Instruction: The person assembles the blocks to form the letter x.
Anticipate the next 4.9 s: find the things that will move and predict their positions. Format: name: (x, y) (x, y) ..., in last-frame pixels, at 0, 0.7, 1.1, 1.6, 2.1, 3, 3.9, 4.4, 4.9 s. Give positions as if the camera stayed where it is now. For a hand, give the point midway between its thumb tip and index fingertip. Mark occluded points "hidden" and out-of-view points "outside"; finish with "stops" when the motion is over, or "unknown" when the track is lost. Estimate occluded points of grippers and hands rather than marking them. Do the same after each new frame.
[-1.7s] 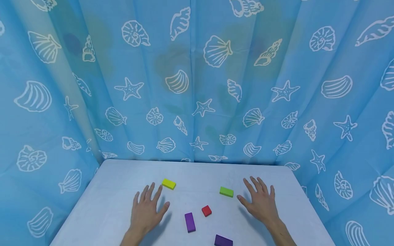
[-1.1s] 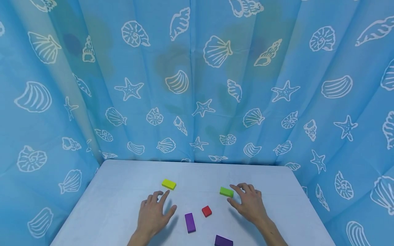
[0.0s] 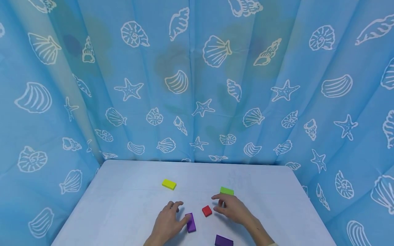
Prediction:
left hand: (191, 207) (195, 216) (195, 217) (194, 217) (193, 218) (195, 218) (197, 217) stops

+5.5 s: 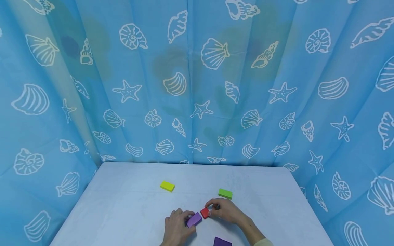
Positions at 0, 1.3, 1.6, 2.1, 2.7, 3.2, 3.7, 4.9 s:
left hand: (198, 217) (199, 216) (199, 215) (203, 210) (206, 209) stops

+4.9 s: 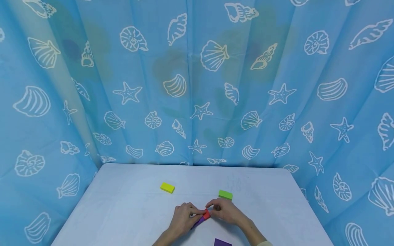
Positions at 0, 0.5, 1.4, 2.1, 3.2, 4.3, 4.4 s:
right hand: (210, 207) (217, 197) (226, 191) stops

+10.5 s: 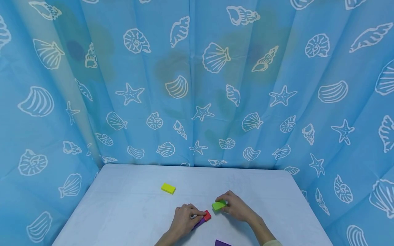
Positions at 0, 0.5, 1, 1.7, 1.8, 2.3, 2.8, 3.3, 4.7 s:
green rectangular block: (219, 205) (217, 208) (216, 210) (215, 210) (215, 210) stops
right hand: (220, 202) (219, 205) (218, 206) (217, 207) (216, 207) (216, 208) (215, 207) (213, 208) (210, 211)

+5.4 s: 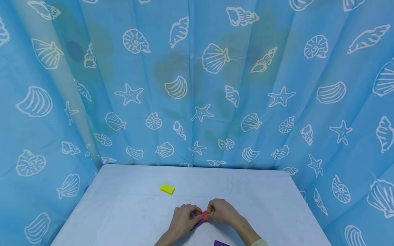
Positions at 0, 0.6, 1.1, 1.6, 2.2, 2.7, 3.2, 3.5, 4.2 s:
left hand: (205, 211) (205, 211) (206, 211) (206, 211) (205, 210) (199, 204) (182, 190) (175, 185) (171, 186)

